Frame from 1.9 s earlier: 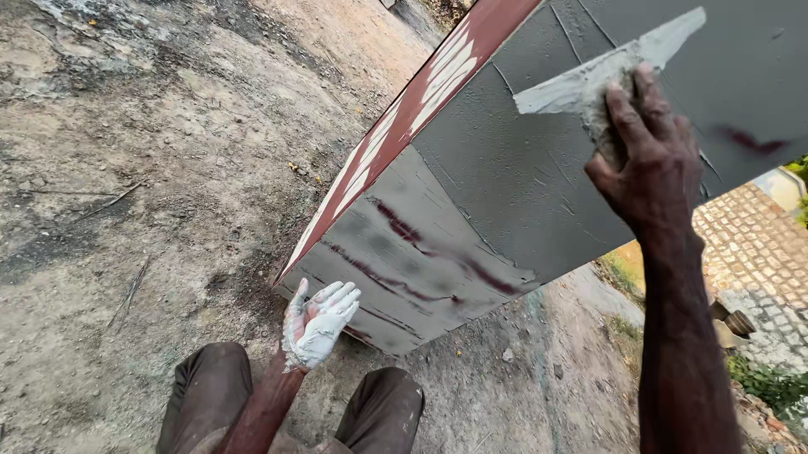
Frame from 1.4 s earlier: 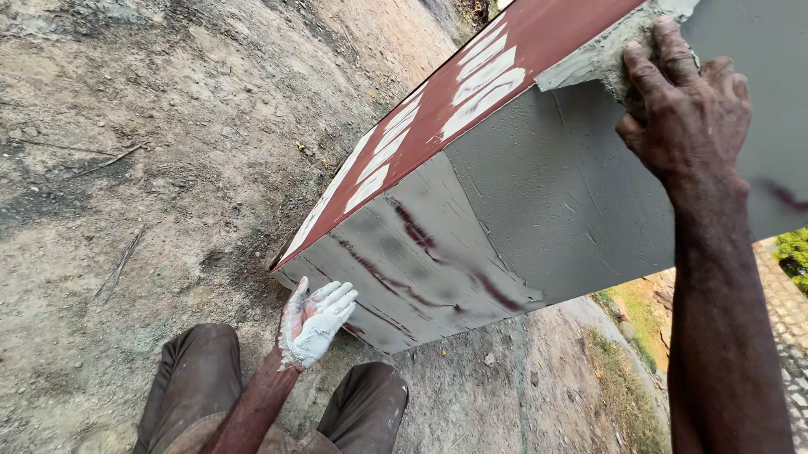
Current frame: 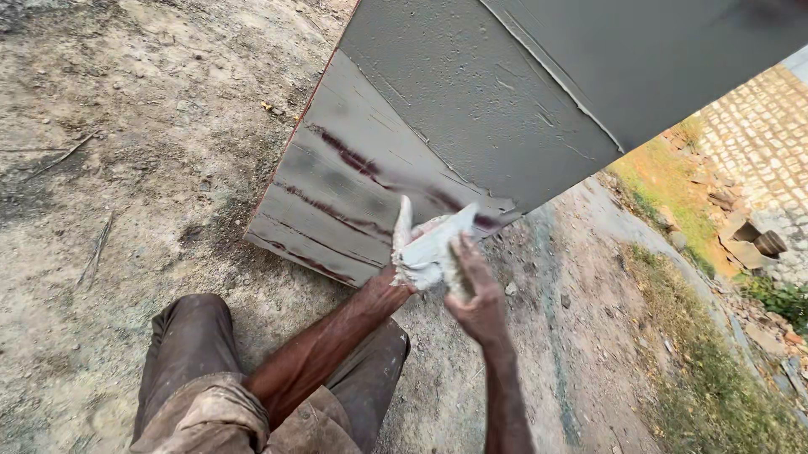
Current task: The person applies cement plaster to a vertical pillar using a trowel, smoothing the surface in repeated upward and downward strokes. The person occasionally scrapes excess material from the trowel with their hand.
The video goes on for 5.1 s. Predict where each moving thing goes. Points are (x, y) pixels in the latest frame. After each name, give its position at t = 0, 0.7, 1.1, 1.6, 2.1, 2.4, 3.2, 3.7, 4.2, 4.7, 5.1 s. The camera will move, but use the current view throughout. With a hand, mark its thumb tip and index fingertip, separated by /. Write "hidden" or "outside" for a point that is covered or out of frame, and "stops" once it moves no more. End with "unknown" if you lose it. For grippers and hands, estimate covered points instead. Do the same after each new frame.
T-shaped plaster trowel: (447, 250) (316, 309) (392, 233) (415, 82) (408, 93) (455, 156) (507, 244) (355, 281) (321, 296) (331, 274) (307, 301)
left hand: (390, 191)/(458, 204) (294, 202)/(328, 221) (251, 198)/(274, 219) (248, 261)/(277, 268) (279, 284)/(309, 291) (278, 290)/(309, 297) (306, 276)/(336, 286) (325, 213)/(369, 219) (231, 184)/(310, 209) (262, 201)/(318, 215) (319, 245)/(337, 234)
right hand: (458, 288)/(462, 244) (319, 344)/(322, 301) (388, 272)/(390, 234) (449, 132)/(423, 90) (448, 152)/(422, 106) (466, 202)/(456, 165) (480, 259)/(498, 227) (338, 325)/(362, 277) (348, 321)/(325, 289) (338, 301)/(330, 273) (351, 321)/(307, 311)

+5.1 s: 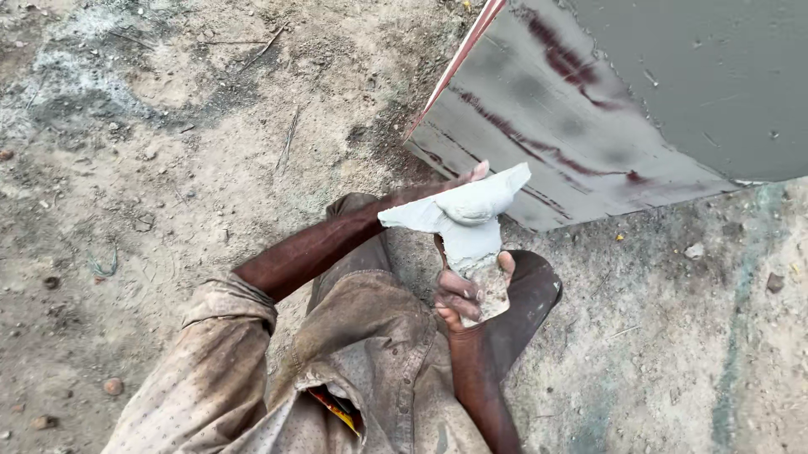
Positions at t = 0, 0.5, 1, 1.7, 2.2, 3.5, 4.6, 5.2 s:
T-shaped plaster trowel: (468, 227) (614, 16) outside (688, 153) (702, 210) (556, 214) outside outside
left hand: (488, 166)/(506, 155) (413, 172)/(442, 171) (418, 198)/(448, 196) (425, 217)/(443, 218) (464, 210)/(482, 216) (391, 126)/(466, 124) (425, 76)/(488, 61) (415, 112)/(473, 113)
right hand: (511, 258)/(468, 238) (609, 96)/(619, 27) (602, 68)/(601, 9) (666, 197)/(677, 156) (667, 231)/(692, 190) (548, 242)/(546, 202) outside (783, 175)/outside

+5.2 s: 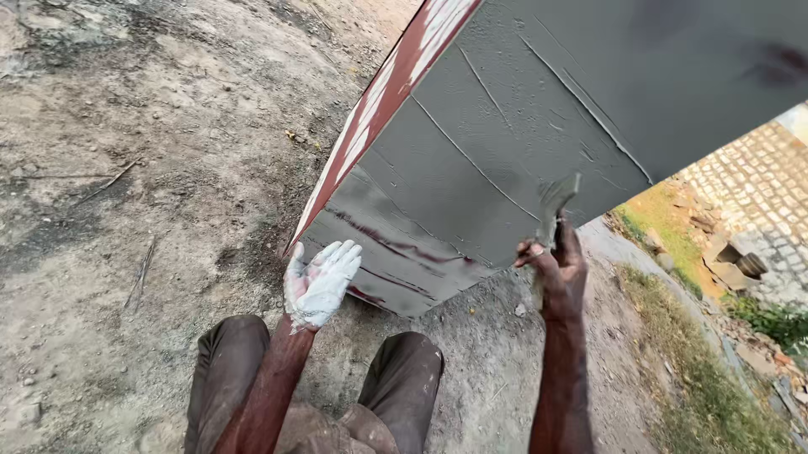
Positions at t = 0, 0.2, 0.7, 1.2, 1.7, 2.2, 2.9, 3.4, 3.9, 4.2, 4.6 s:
T-shaped plaster trowel: (552, 217) (539, 77) (508, 32) (526, 81) (635, 208) (438, 295) (349, 349) (404, 218) (391, 175) (407, 203) (465, 262)
left hand: (296, 232)/(343, 228) (291, 244)/(335, 238) (292, 252)/(330, 246) (318, 263)/(353, 262) (339, 278)/(369, 282) (399, 238)/(450, 255) (339, 255)/(397, 284) (283, 287)/(310, 289) (308, 318)/(331, 311) (310, 329)/(330, 328) (300, 341)/(316, 336)
right hand: (533, 246)/(557, 207) (533, 140)/(534, 83) (523, 99)/(498, 52) (531, 142)/(515, 88) (637, 254)/(635, 216) (440, 341)/(448, 294) (369, 356)/(352, 343) (406, 257)/(410, 214) (417, 206)/(393, 184) (427, 233)/(406, 211) (468, 287)/(457, 265)

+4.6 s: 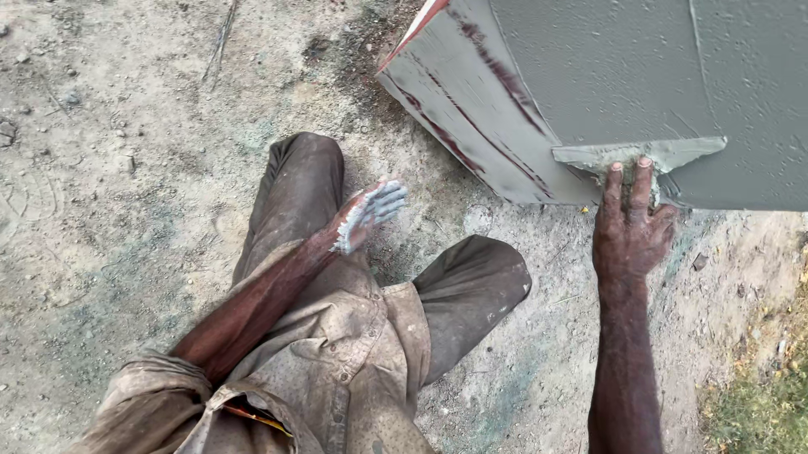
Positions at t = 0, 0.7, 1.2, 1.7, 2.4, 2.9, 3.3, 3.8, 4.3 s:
T-shaped plaster trowel: (634, 164) (605, 226) (437, 194) (504, 206) outside outside outside outside (447, 206)
left hand: (378, 183)/(399, 180) (470, 171)/(477, 182) (401, 95)/(481, 101) (431, 93)/(508, 138) (367, 89)/(421, 94) (366, 94)/(418, 97) (383, 115)/(426, 123) (446, 150)/(479, 167) (416, 128)/(470, 145)
right hand: (614, 198)/(619, 164) (561, 245)/(621, 213) (417, 241)/(455, 195) (516, 242)/(505, 207) outside outside (789, 61)/outside outside (425, 252)/(460, 209)

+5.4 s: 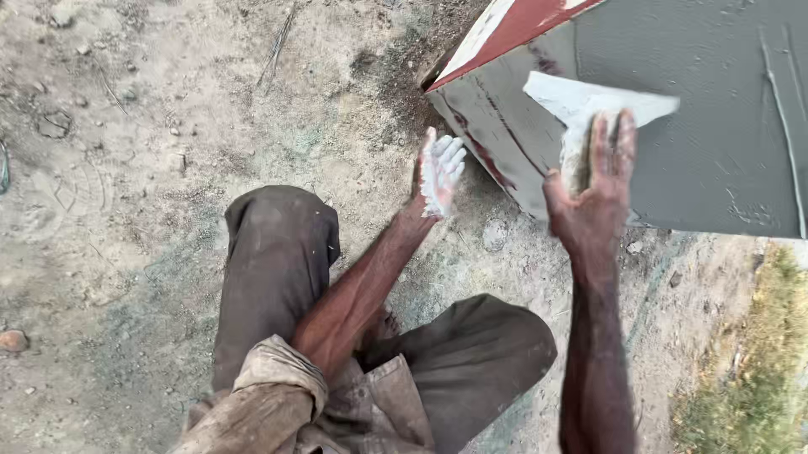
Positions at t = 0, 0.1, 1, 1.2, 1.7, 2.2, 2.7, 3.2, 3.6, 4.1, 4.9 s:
T-shaped plaster trowel: (592, 119) (616, 68) (605, 87) (615, 144) (632, 221) (532, 233) (457, 204) (494, 92) outside (505, 270) outside
left hand: (428, 124)/(449, 131) (442, 135)/(462, 139) (410, 179)/(427, 181) (390, 172)/(407, 174) (387, 176)/(395, 175) (500, 172)/(497, 188) (385, 131)/(448, 108) (351, 128)/(394, 114) (389, 124)/(431, 117) (392, 134)/(454, 149) (393, 133)/(438, 131)
right hand: (566, 172)/(609, 125) (598, 133)/(607, 82) (609, 139)/(607, 97) (605, 186)/(613, 155) (603, 243)/(624, 223) (510, 265)/(550, 232) (454, 241)/(471, 197) (519, 136)/(495, 94) outside (517, 289)/(508, 262) (746, 65)/outside

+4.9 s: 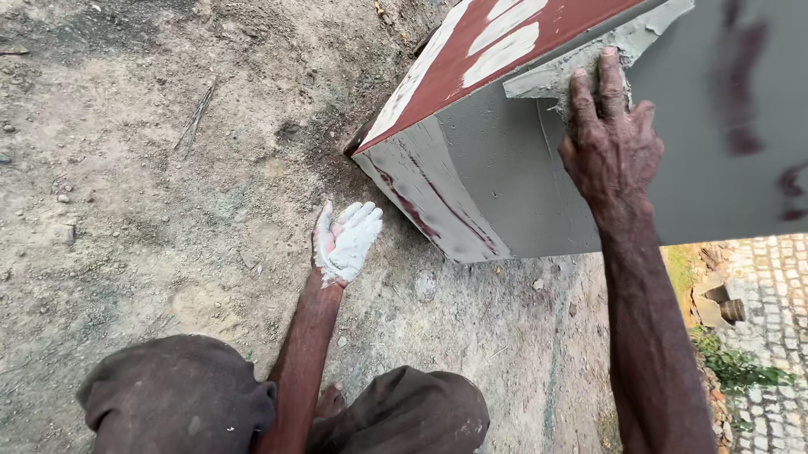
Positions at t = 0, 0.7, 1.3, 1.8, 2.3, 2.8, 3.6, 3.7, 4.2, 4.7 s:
T-shaped plaster trowel: (596, 71) (600, 117) (624, 301) (389, 305) (428, 300) (450, 301) (451, 299) (431, 301) (375, 295) (626, 245)
left hand: (323, 192)/(364, 190) (315, 206)/(349, 205) (406, 220)/(419, 235) (360, 216)/(391, 219) (444, 243)/(437, 252) (406, 168)/(413, 191) (369, 196)/(403, 214) (375, 215)/(420, 243) (420, 207)/(422, 237) (409, 207)/(409, 224)
right hand: (581, 132)/(581, 79) (578, 172)/(589, 124) (602, 331)/(616, 297) (380, 331)/(395, 289) (439, 314)/(423, 305) (441, 340)/(437, 299) (448, 322)/(430, 296) (435, 329)/(419, 297) (369, 326)/(377, 291) (578, 269)/(633, 269)

